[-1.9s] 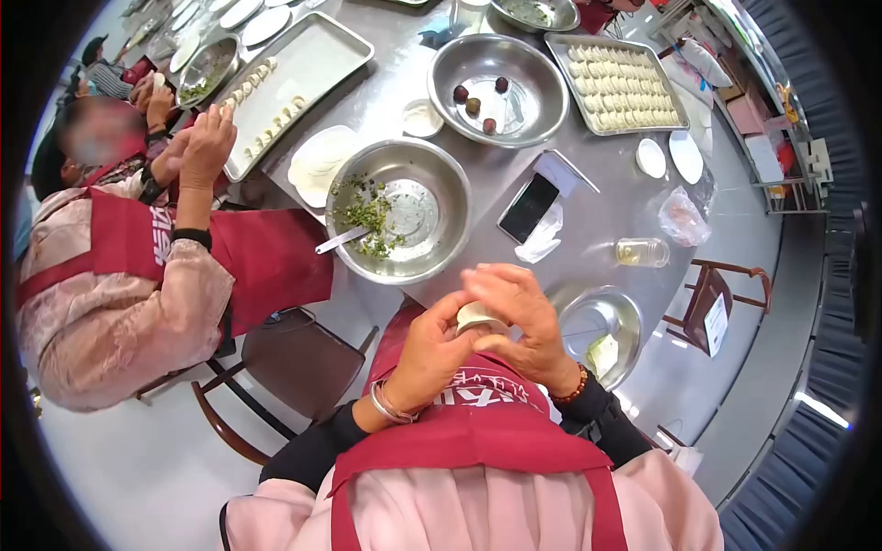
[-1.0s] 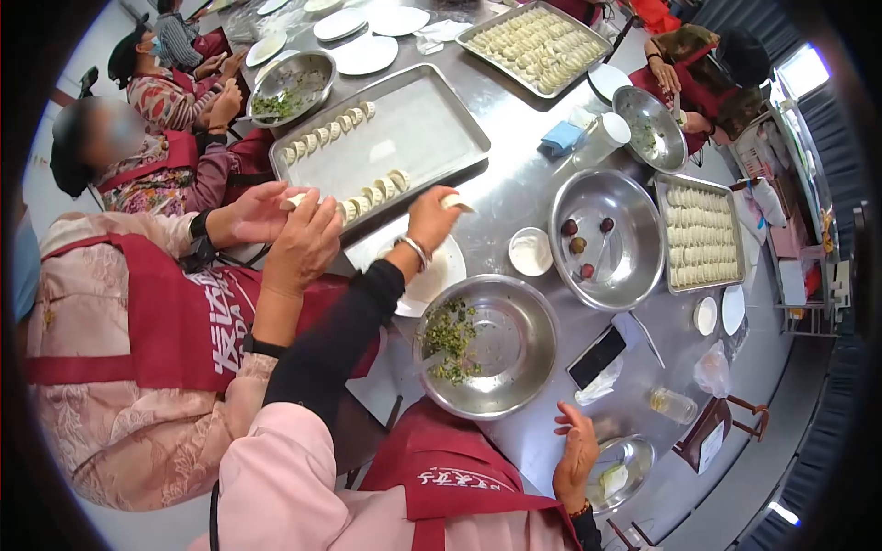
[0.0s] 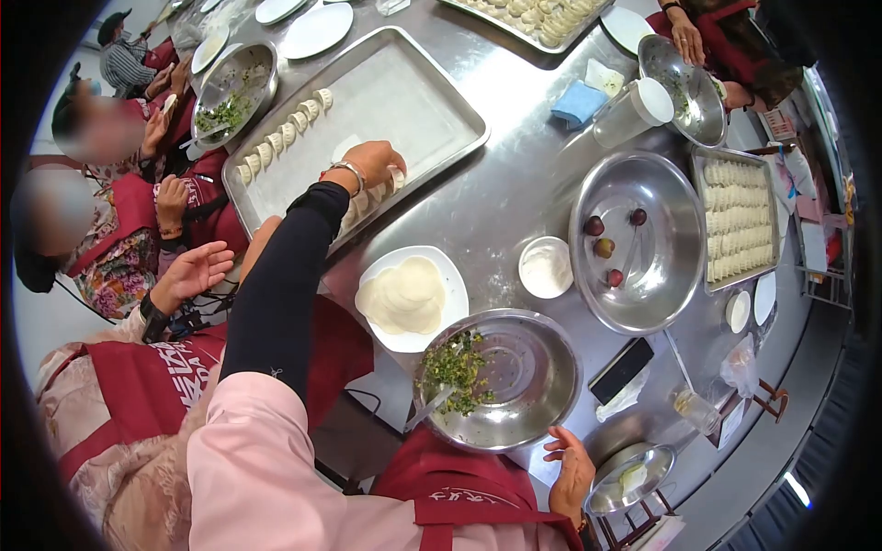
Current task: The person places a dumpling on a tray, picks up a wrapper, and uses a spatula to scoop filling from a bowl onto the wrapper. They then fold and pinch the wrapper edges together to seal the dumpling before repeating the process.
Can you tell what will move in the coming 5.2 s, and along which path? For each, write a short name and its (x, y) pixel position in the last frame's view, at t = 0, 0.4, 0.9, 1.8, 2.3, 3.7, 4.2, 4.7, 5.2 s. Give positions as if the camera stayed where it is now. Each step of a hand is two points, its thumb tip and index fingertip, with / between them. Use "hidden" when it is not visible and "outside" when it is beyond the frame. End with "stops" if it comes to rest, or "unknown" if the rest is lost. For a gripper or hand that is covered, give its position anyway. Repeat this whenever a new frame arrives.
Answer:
round dumpling wrapper: hidden hidden hidden (386, 295) (377, 408) (434, 443) (452, 459) (466, 493) (446, 481)
flat metal spatula: (429, 408) (429, 408) (429, 408) (455, 386) (469, 399) (490, 421) (492, 499) (483, 480) (479, 490)
left hand: (387, 173)/(399, 174) (406, 163)/(417, 152) (409, 259)/(405, 257) (370, 281)/(367, 277) (370, 410)/(375, 392) (414, 440)/(433, 423) (426, 459)/(455, 441) (431, 492)/(469, 471) (413, 478)/(446, 461)
right hand: (569, 447)/(560, 429) (572, 445)/(561, 428) (544, 443)/(542, 428) (462, 400)/(457, 389) (470, 406)/(464, 401) (519, 444)/(503, 436) (490, 534)/(483, 538) (491, 519)/(474, 523) (498, 535)/(481, 541)

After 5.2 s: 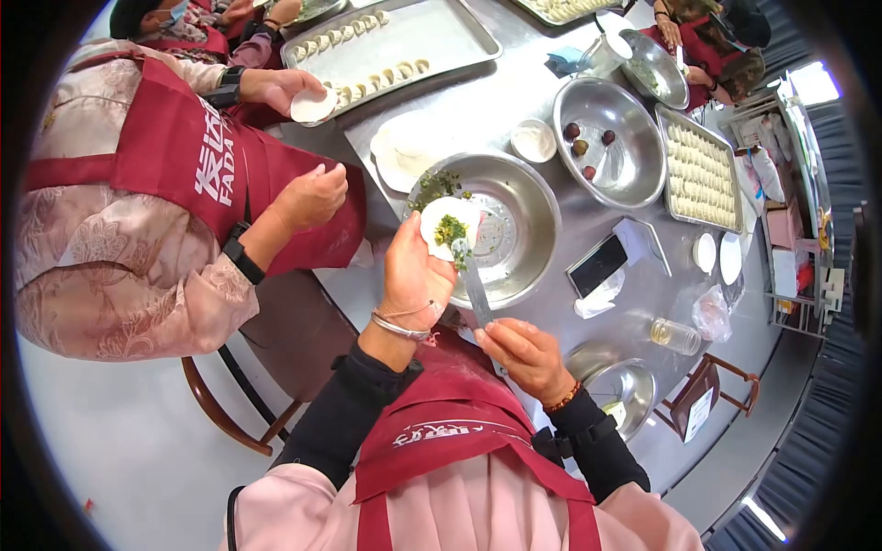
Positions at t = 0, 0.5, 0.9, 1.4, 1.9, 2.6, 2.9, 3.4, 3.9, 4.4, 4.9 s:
round dumpling wrapper: (449, 229) (470, 242) (450, 243) (382, 259) (388, 257) (436, 238) (419, 243) (381, 251) (382, 250) (419, 243) (419, 249)
flat metal spatula: (474, 289) (508, 266) (517, 278) (502, 207) (460, 230) (474, 268) (450, 286) (484, 234) (458, 238) (477, 231) (474, 266)
left hand: (417, 211)/(453, 199) (433, 228)/(471, 212) (413, 231)/(448, 215) (357, 251)/(382, 240) (365, 248)/(387, 241) (413, 228)/(441, 217) (397, 235)/(425, 224) (360, 243)/(382, 233) (362, 242)/(382, 233) (394, 232)/(420, 223) (396, 240)/(423, 229)
right hand: (498, 349)/(482, 334) (552, 284)/(540, 268) (559, 295)/(547, 281) (524, 202)/(516, 201) (483, 222)/(474, 224) (492, 278)/(490, 258) (475, 326)/(459, 307) (506, 224)/(498, 224) (484, 233)/(472, 234) (502, 228)/(489, 225) (490, 286)/(489, 266)

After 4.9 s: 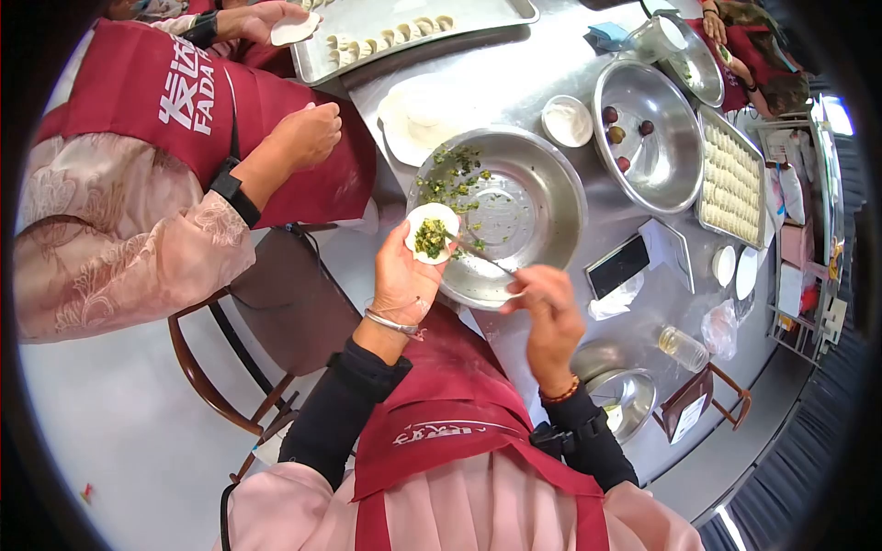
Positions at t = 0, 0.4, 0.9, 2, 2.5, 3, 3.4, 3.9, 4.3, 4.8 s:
round dumpling wrapper: (431, 234) (451, 265) (467, 284) (474, 287) (477, 290) (414, 272) (408, 268) (422, 257) (457, 256) (474, 272)
flat metal spatula: (499, 267) (528, 255) (527, 284) (528, 272) (529, 278) (513, 221) (486, 232) (519, 222) (546, 250) (576, 241)
left hand: (405, 221)/(437, 210) (422, 239)/(462, 234) (438, 259)/(478, 254) (450, 263)/(485, 254) (458, 265)/(493, 263) (392, 253)/(424, 249) (386, 252)/(416, 245) (402, 241)/(431, 235) (434, 235)/(465, 228) (446, 237)/(492, 230)
right hand: (516, 293)/(518, 270) (583, 248)/(561, 244) (573, 275)/(552, 271) (577, 259)/(559, 256) (574, 266)/(556, 266) (545, 217)/(534, 215) (512, 222)/(501, 223) (551, 218)/(537, 216) (592, 250)/(569, 241) (608, 238)/(592, 232)

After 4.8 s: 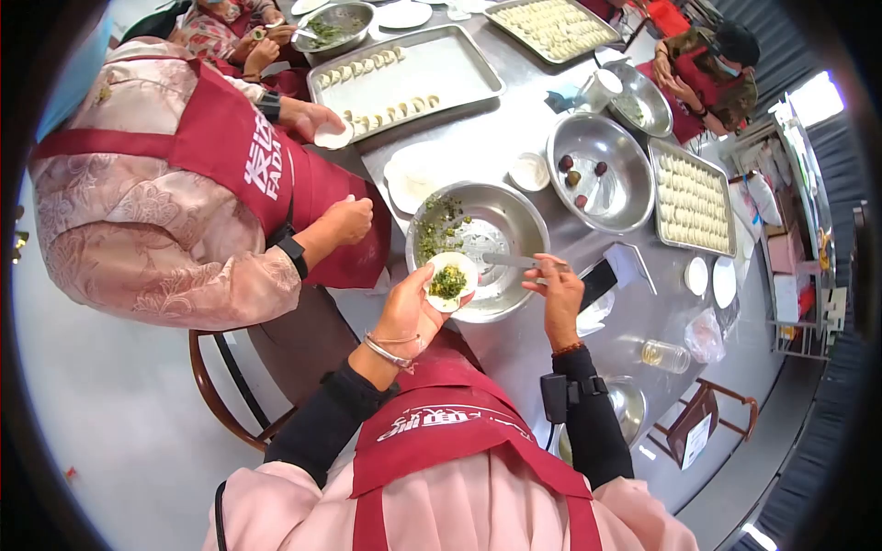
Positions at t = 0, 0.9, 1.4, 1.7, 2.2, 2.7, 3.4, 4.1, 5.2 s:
round dumpling wrapper: (449, 281) (466, 271) (447, 266) (440, 276) (431, 285) (425, 299) (400, 293) (393, 292) (405, 295)
flat metal spatula: (522, 262) (520, 251) (493, 240) (489, 249) (483, 257) (467, 280) (442, 238) (412, 236) (422, 270)
left hand: (431, 259)/(460, 256) (446, 250)/(473, 248) (428, 243)/(458, 243) (424, 253)/(456, 251) (415, 262)/(451, 264) (407, 275)/(441, 275) (378, 276)/(406, 272) (370, 274)/(399, 272) (383, 276)/(409, 273)
right hand: (544, 257)/(534, 255) (557, 242)/(541, 243) (538, 230)/(519, 233) (533, 237)/(517, 239) (526, 242)/(511, 246) (510, 260)/(496, 262) (454, 231)/(450, 231) (417, 238)/(415, 231) (423, 253)/(418, 242)

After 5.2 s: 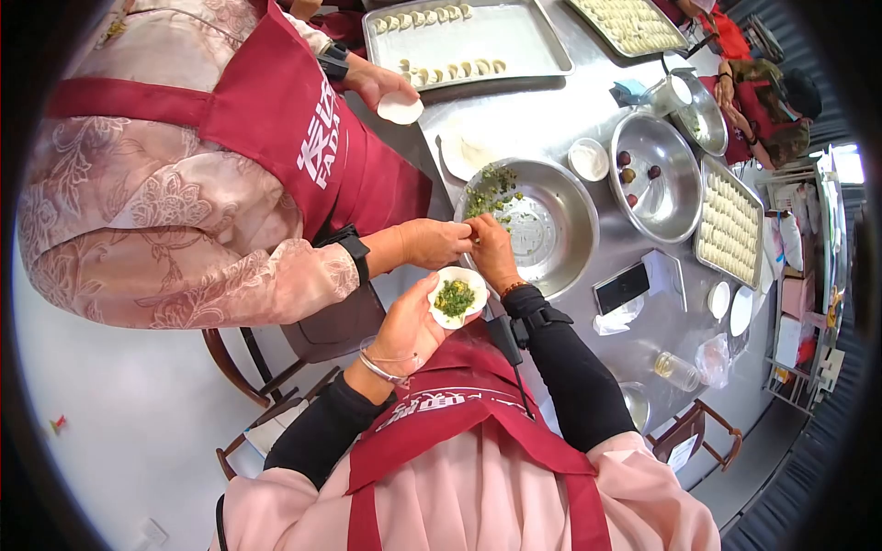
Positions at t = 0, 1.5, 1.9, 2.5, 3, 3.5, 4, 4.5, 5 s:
round dumpling wrapper: (456, 298) (523, 397) (519, 421) (497, 420) (469, 434) (475, 436) (546, 450) (570, 456) (566, 469)
flat metal spatula: (467, 258) hidden (459, 156) stops
left hand: (435, 274)/(463, 272) (533, 422)/(547, 373) (517, 434)/(542, 392) (503, 443)/(527, 398) (478, 456)/(498, 413) (488, 457)/(509, 417) (554, 464)/(574, 421) (567, 462)/(598, 429) (564, 479)/(582, 441)
right hand: (469, 238)/(466, 226) (536, 409)/(547, 409) (538, 439)/(561, 441) (520, 436)/(536, 418) (498, 442)/(511, 436) (493, 441)/(515, 434) (562, 457)/(581, 456) (581, 457)/(599, 460) (566, 482)/(588, 480)

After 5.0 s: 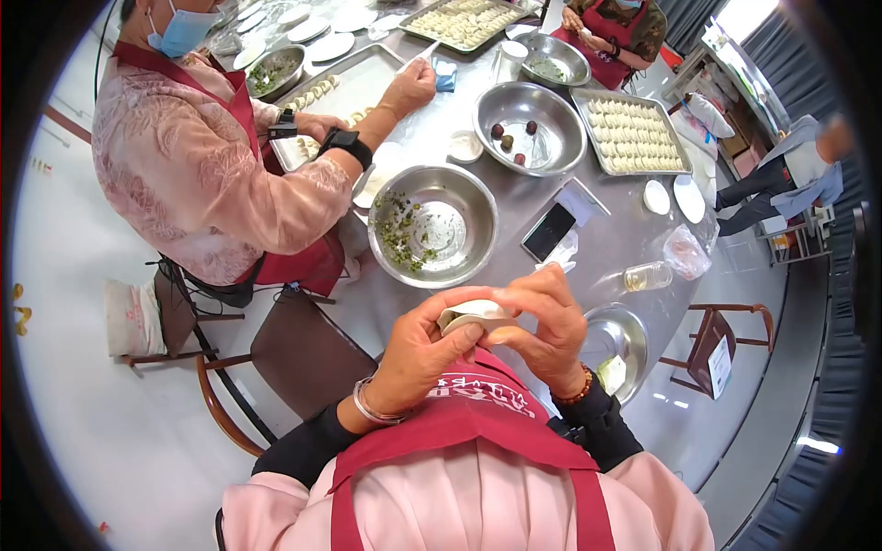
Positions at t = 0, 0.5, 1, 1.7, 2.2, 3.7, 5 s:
round dumpling wrapper: (474, 315) (486, 336) (476, 340) (476, 344) (466, 340) (476, 317) (475, 307)
left hand: (480, 329)/(486, 292) (481, 357)/(494, 302) (482, 351)/(488, 310) (485, 355)/(490, 317) (479, 355)/(479, 308) (481, 333)/(481, 281) (473, 321)/(484, 295)
right hand: (483, 330)/(497, 311) (486, 339)/(503, 327) (487, 352)/(504, 339) (483, 351)/(498, 340) (476, 346)/(487, 337) (485, 321)/(493, 307) (463, 313)/(468, 298)

